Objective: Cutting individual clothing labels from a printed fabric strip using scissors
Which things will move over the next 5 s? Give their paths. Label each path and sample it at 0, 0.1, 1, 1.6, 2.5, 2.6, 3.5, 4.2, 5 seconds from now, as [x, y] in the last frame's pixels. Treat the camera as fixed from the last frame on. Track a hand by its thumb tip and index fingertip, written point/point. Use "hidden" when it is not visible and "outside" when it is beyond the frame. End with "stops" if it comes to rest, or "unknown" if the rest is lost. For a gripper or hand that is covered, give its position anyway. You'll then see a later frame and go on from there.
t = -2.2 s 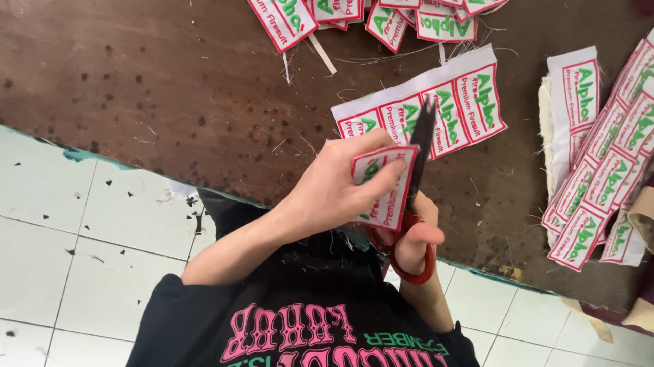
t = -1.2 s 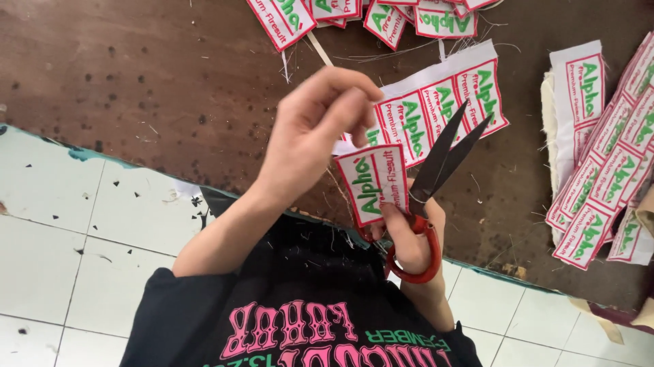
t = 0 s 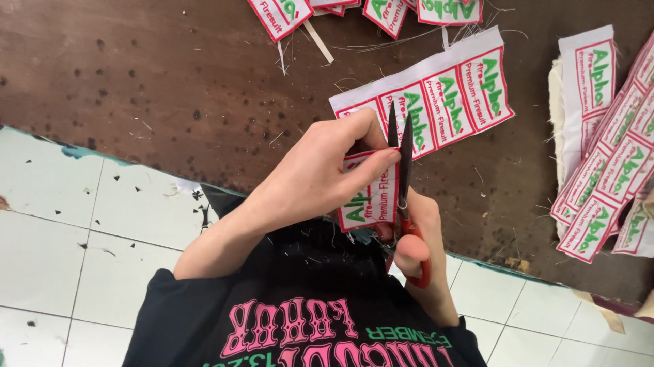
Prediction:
red-handled scissors: [403, 204] [401, 204] [437, 226] [431, 216] [420, 233] [419, 233] [411, 218] [407, 220] [404, 213]
printed label strip: [427, 102] [427, 102] [427, 102] [427, 102] [409, 101] [410, 101] [397, 99] stops
right hand: [422, 250]/[368, 215] [418, 247]/[371, 218] [438, 254]/[415, 210] [431, 237]/[413, 209] [453, 273]/[390, 233] [453, 272]/[386, 234] [447, 249]/[374, 212] [438, 251]/[377, 229] [429, 249]/[373, 220]

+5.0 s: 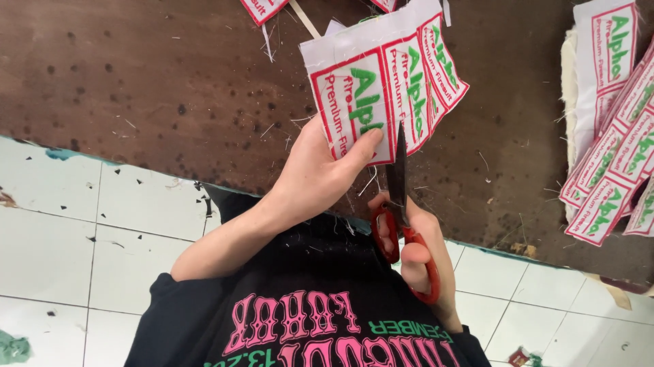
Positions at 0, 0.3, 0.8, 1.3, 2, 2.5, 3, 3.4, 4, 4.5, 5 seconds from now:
printed label strip: [388, 87] [391, 89] [387, 90] [385, 90] [392, 92] [399, 109] [405, 118] [417, 126] [411, 112] stops
left hand: [377, 133]/[383, 120] [378, 134]/[387, 118] [375, 134]/[383, 121] [379, 135]/[391, 123] [382, 139]/[392, 119] [388, 136]/[390, 118] [388, 148]/[394, 130] [392, 155]/[404, 137] [384, 122]/[372, 125] [380, 126]/[355, 138] [378, 129]/[351, 140]
right hand: [424, 252]/[369, 215] [425, 258]/[367, 212] [422, 248]/[372, 221] [429, 244]/[368, 211] [431, 244]/[370, 205] [431, 251]/[366, 204] [432, 251]/[367, 223] [435, 255]/[369, 224] [413, 235]/[378, 224] [415, 254]/[380, 235] [408, 235]/[387, 228]

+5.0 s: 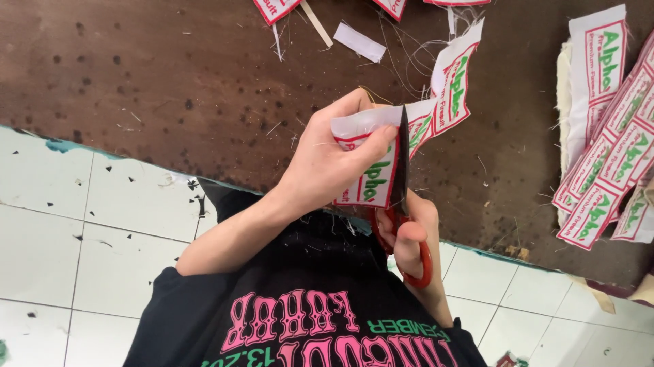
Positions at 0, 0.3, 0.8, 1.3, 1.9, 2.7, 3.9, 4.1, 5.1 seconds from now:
red-handled scissors: [399, 204] [397, 202] [398, 191] [411, 183] [421, 197] [482, 171] [404, 213] [400, 207] [403, 205]
printed label strip: [425, 116] [426, 115] [426, 107] [435, 76] stops
single Alpha label: hidden hidden hidden [317, 92] [334, 138] [392, 195] [346, 120] [345, 125] [344, 127]
left hand: [389, 129]/[361, 139] [390, 131]/[361, 140] [388, 127]/[357, 135] [319, 39]/[322, 59] [357, 87]/[353, 93] [386, 169]/[398, 146] [393, 136]/[401, 121] [393, 135]/[394, 140] [397, 141]/[395, 142]
right hand: [418, 232]/[391, 227] [425, 231]/[388, 225] [435, 214]/[383, 207] [430, 199]/[374, 183] [443, 222]/[377, 182] [441, 178]/[455, 145] [452, 257]/[357, 194] [435, 256]/[354, 194] [432, 253]/[362, 204]

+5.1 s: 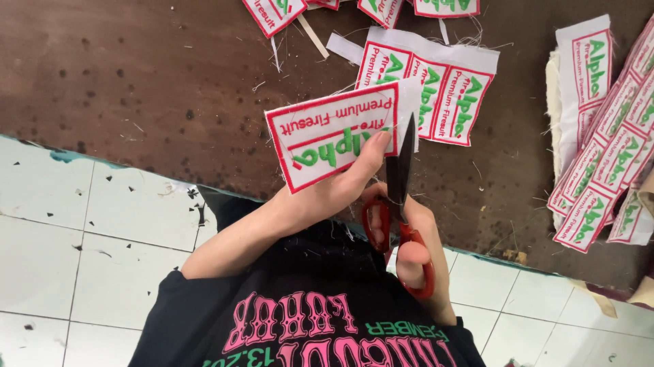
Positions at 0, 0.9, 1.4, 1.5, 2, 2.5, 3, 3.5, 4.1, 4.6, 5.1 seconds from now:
red-handled scissors: [396, 209] [398, 205] [396, 200] [398, 199] [400, 194] [404, 194] [416, 195] [429, 198] [405, 216] [401, 216] [397, 213]
single Alpha label: [339, 135] [341, 137] [346, 146] [344, 148] [349, 153] [355, 161] [357, 188] [358, 152] [347, 132] [345, 130] [342, 127]
left hand: [390, 147]/[389, 148] [391, 148]/[389, 156] [400, 163]/[393, 165] [401, 165]/[394, 167] [409, 173]/[399, 172] [407, 173]/[403, 164] [387, 217]/[388, 202] [368, 167]/[381, 174] [378, 166]/[372, 157] [375, 165]/[371, 158] [373, 161]/[372, 152]
right hand: [423, 254]/[358, 208] [426, 270]/[359, 204] [431, 260]/[361, 218] [436, 253]/[368, 222] [438, 243]/[375, 222] [446, 234]/[377, 220] [401, 203]/[382, 182] [438, 227]/[391, 189] [422, 264]/[375, 215] [425, 259]/[372, 220] [418, 257]/[367, 217]

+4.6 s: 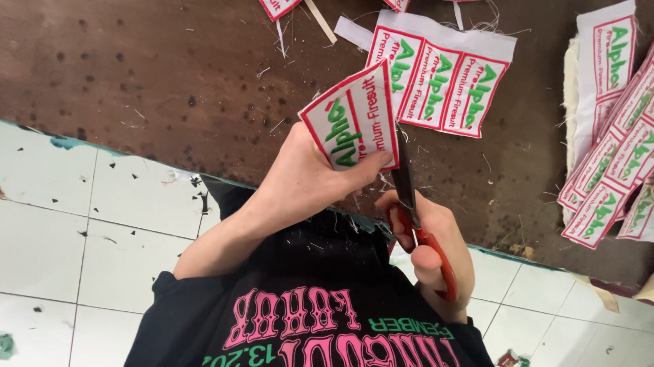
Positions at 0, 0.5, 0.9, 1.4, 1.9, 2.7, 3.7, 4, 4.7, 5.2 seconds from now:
red-handled scissors: [411, 209] [407, 206] [406, 203] [403, 204] [401, 203] [402, 209] [401, 205] [401, 205] [400, 197] [408, 188]
left hand: [386, 156]/[381, 149] [383, 152]/[383, 142] [382, 151]/[376, 148] [383, 155]/[377, 158] [386, 149]/[392, 134] [383, 153]/[382, 150] [382, 151]/[379, 148] [382, 153]/[379, 152] [384, 152]/[383, 160] [398, 138]/[394, 136]
right hand: [436, 255]/[379, 212] [430, 253]/[374, 210] [425, 242]/[380, 216] [422, 241]/[376, 212] [422, 242]/[365, 189] [431, 252]/[370, 207] [423, 245]/[372, 209] [424, 245]/[372, 207] [424, 239]/[374, 205] [433, 228]/[378, 201]

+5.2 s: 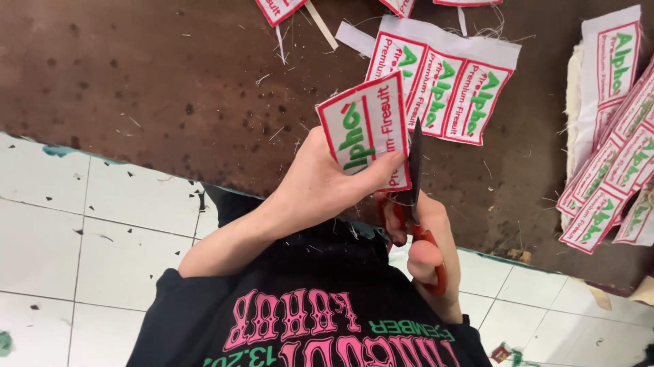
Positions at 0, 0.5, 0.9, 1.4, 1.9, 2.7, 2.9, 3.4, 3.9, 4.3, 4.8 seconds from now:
red-handled scissors: [409, 206] [420, 204] [422, 205] [424, 210] [421, 211] [426, 201] [429, 202] [441, 211] [434, 206] [417, 224] [413, 225]
single Alpha label: [368, 133] [385, 145] [387, 148] [391, 169] [390, 184] [381, 174] [388, 176] [393, 196] [397, 178] [359, 207] [350, 209]
left hand: [400, 156]/[395, 153] [409, 169]/[402, 175] [412, 164]/[401, 171] [410, 162]/[393, 178] [411, 175]/[393, 189] [398, 178]/[401, 172] [403, 175]/[401, 164] [355, 99]/[370, 114] [388, 158]/[391, 163] [381, 170]/[352, 191] [381, 179]/[346, 196]
right hand: [435, 255]/[379, 214] [440, 249]/[400, 230] [443, 245]/[405, 230] [442, 252]/[402, 226] [439, 253]/[392, 224] [423, 250]/[391, 215] [391, 199]/[388, 180] [407, 214]/[407, 193] [405, 209]/[395, 202] [452, 271]/[390, 238] [443, 275]/[384, 236]

